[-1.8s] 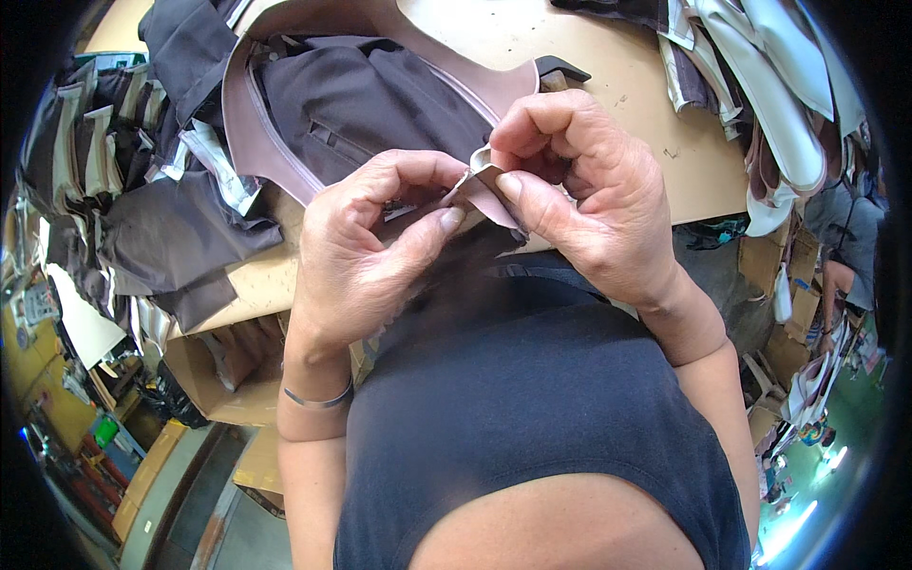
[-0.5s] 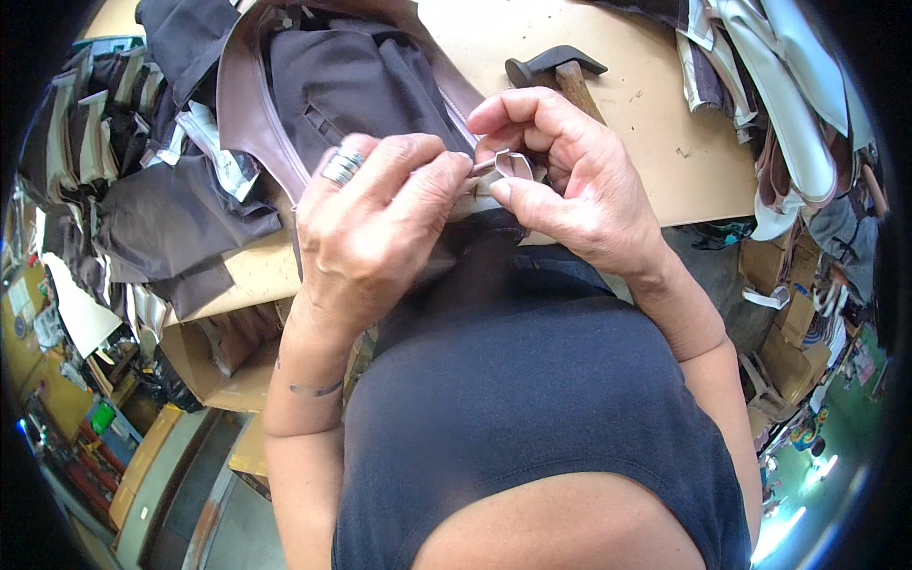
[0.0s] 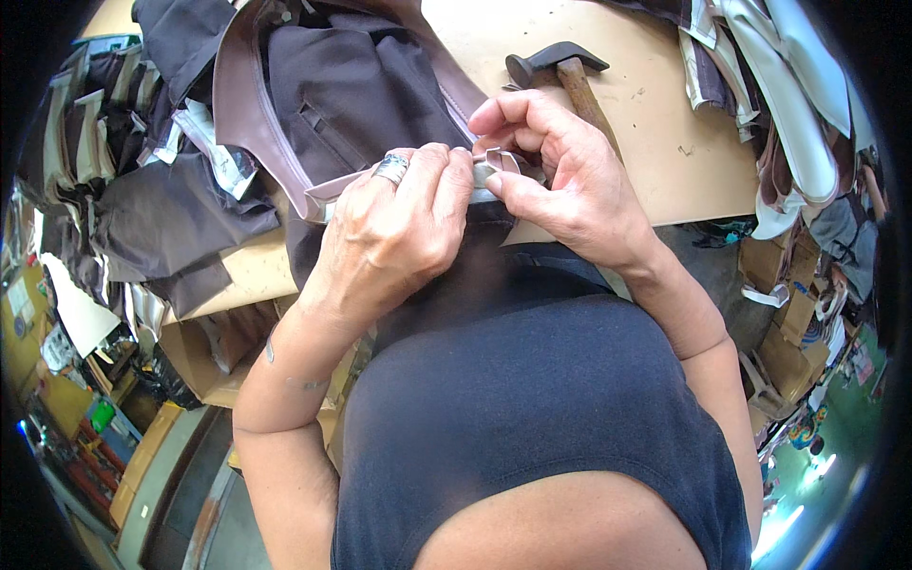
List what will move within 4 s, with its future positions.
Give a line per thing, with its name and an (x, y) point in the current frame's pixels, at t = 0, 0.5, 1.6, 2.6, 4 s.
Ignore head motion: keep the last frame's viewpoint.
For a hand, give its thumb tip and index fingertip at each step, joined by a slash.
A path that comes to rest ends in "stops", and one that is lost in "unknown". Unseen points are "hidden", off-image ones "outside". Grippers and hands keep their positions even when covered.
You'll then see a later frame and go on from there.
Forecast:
left hand: (444, 196)/(454, 155) (440, 189)/(463, 164) (454, 203)/(448, 186) (478, 196)/(467, 177) (486, 186)/(477, 163)
right hand: (491, 172)/(478, 128) (487, 168)/(469, 128) (489, 184)/(471, 146) (499, 195)/(473, 149) (508, 191)/(475, 122)

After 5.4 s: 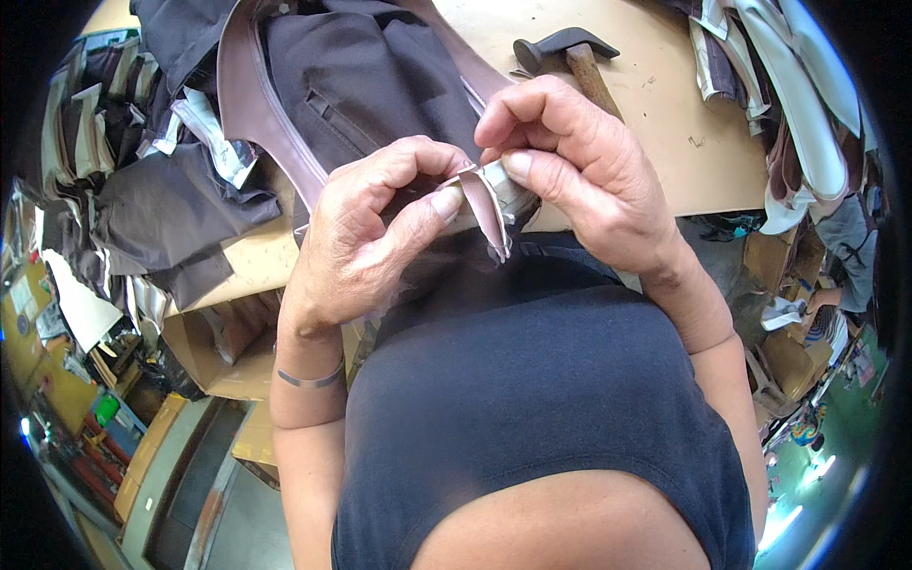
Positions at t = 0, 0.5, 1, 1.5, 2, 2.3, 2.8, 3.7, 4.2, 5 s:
dark bag lining with pink leather trim: (373, 108) (376, 109) (375, 103) (375, 104) (375, 105) (374, 106) (372, 111) (395, 106) (389, 103) (400, 102)
black thread snips: (544, 94) (544, 94) hidden hidden hidden hidden hidden (557, 124) (631, 178) (569, 202)
left hand: (454, 195)/(461, 172) (463, 194)/(471, 184) (457, 211)/(458, 199) (471, 212)/(461, 210) (474, 188)/(470, 208) (488, 222)/(467, 230) (480, 200)/(471, 225) (438, 165)/(443, 195) (501, 163)/(494, 197) (543, 162)/(508, 181)
right hand: (511, 162)/(487, 132) (508, 208)/(479, 132) (507, 169)/(479, 139) (504, 163)/(471, 123) (509, 157)/(479, 127) (512, 165)/(478, 127) (524, 180)/(487, 153) (562, 143)/(563, 110) (619, 179)/(616, 141) (606, 227)/(588, 185)

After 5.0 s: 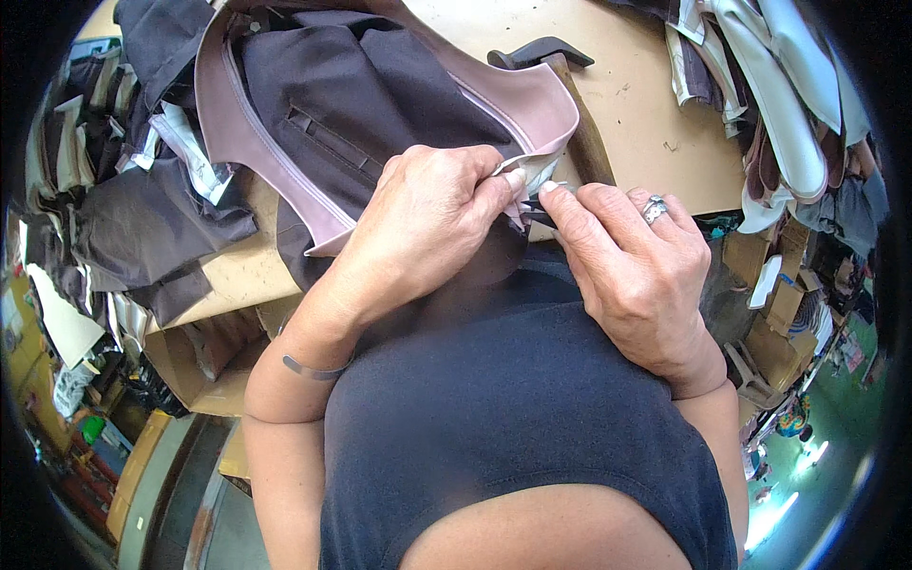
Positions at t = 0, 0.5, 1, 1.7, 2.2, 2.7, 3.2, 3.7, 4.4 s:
dark bag lining with pink leather trim: (373, 117) (375, 118) (357, 125) (340, 127) (338, 117) (335, 115) (347, 113) (348, 120) (361, 123)
black thread snips: (542, 214) (557, 203) (579, 165) (541, 208) (541, 208) (541, 208) hidden hidden hidden
left hand: (516, 174)/(481, 194) (519, 171)/(489, 191) (464, 180)/(459, 212) (484, 199)/(464, 191) (487, 141)/(482, 129) (463, 147)/(455, 149) (454, 220)/(445, 225) (465, 249)/(441, 247) (464, 237)/(448, 231)
right hand: (580, 237)/(561, 196) (588, 228)/(581, 188) (565, 182)/(575, 137) (507, 185)/(496, 165) (537, 132)/(522, 124) (524, 141)/(515, 137) (477, 163)/(478, 155) (469, 185)/(469, 176) (497, 225)/(504, 220)

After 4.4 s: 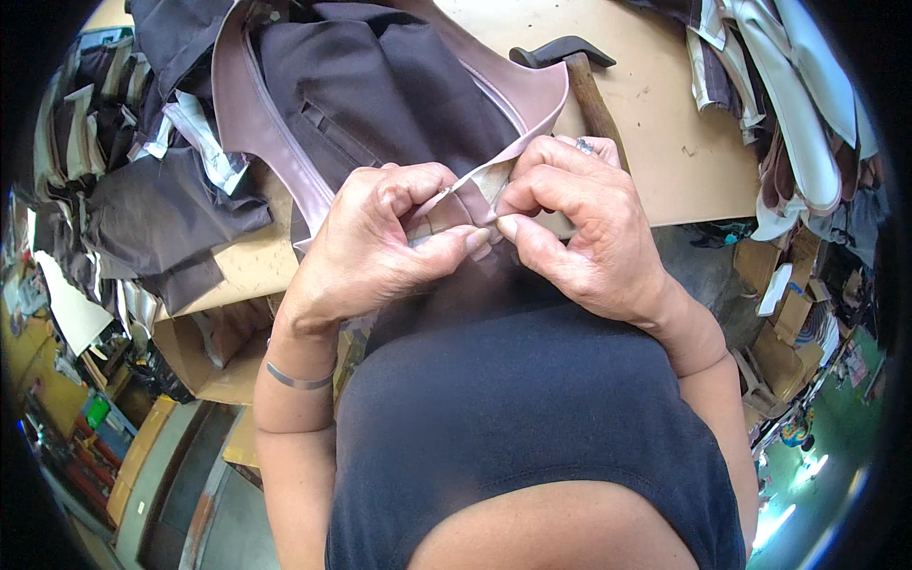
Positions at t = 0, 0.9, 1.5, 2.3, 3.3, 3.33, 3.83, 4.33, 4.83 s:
dark bag lining with pink leather trim: (382, 117) (382, 118) (370, 124) (375, 126) (374, 134) (375, 136) (375, 139) (379, 150) (379, 148)
left hand: (484, 236)/(468, 230) (476, 226)/(467, 216) (466, 230)/(448, 223) (472, 251)/(454, 231) (445, 221)/(439, 190) (441, 224)/(436, 196) (430, 261)/(458, 250) (427, 254)/(429, 234) (412, 252)/(434, 229)
right hand: (517, 225)/(524, 220) (503, 224)/(517, 216) (480, 189)/(484, 176) (488, 198)/(492, 189) (487, 201)/(484, 185) (490, 202)/(487, 186) (500, 210)/(495, 214) (484, 209)/(501, 225) (486, 204)/(501, 225)

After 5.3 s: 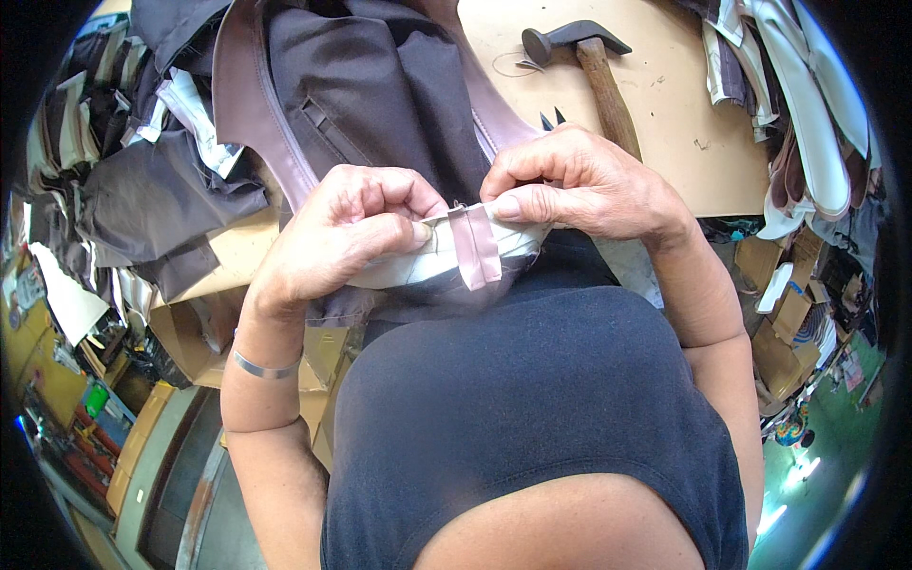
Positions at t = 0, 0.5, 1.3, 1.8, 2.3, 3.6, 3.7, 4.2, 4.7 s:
dark bag lining with pink leather trim: (382, 131) (378, 132) (341, 129) (371, 122) (384, 118) (374, 129) stops
left hand: (417, 244)/(442, 227) (451, 261)/(451, 228) (375, 237)/(381, 218) (427, 234)/(436, 200) (446, 246)/(471, 236) (413, 270)/(418, 258) (417, 274)/(424, 262) (425, 245)/(426, 234) (428, 235)/(413, 240)
right hand: (495, 216)/(495, 214) (489, 216)/(491, 223) (429, 240)/(433, 218) (505, 229)/(493, 202) (509, 207)/(507, 211) (458, 245)/(471, 235) (459, 246)/(469, 236) (462, 241)/(475, 230) (458, 237)/(471, 234)

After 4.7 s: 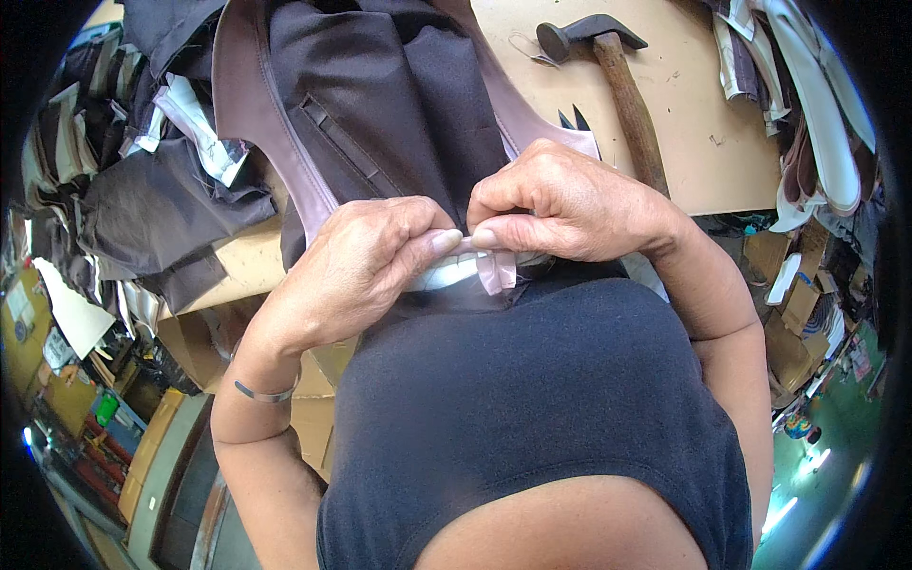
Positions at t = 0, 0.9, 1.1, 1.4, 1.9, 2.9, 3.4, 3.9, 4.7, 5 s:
dark bag lining with pink leather trim: (388, 135) (397, 131) (400, 132) (397, 134) (397, 135) (410, 130) (407, 119) (410, 110) (419, 106) (417, 110)
left hand: (449, 242)/(433, 247) (487, 260)/(475, 250) (483, 269)/(478, 256) (480, 269)/(474, 261) (489, 271)/(472, 263) (484, 267)/(470, 262) (468, 270)/(456, 258) (423, 278)/(446, 267) (399, 194)/(381, 167) (281, 48)/(264, 17)
right hand: (482, 244)/(494, 239) (537, 234)/(529, 228) (540, 250)/(531, 240) (537, 248)/(539, 239) (545, 245)/(548, 233) (574, 222)/(572, 210) (511, 261)/(517, 242) (531, 226)/(542, 219) (512, 264)/(514, 243) (523, 272)/(513, 258)

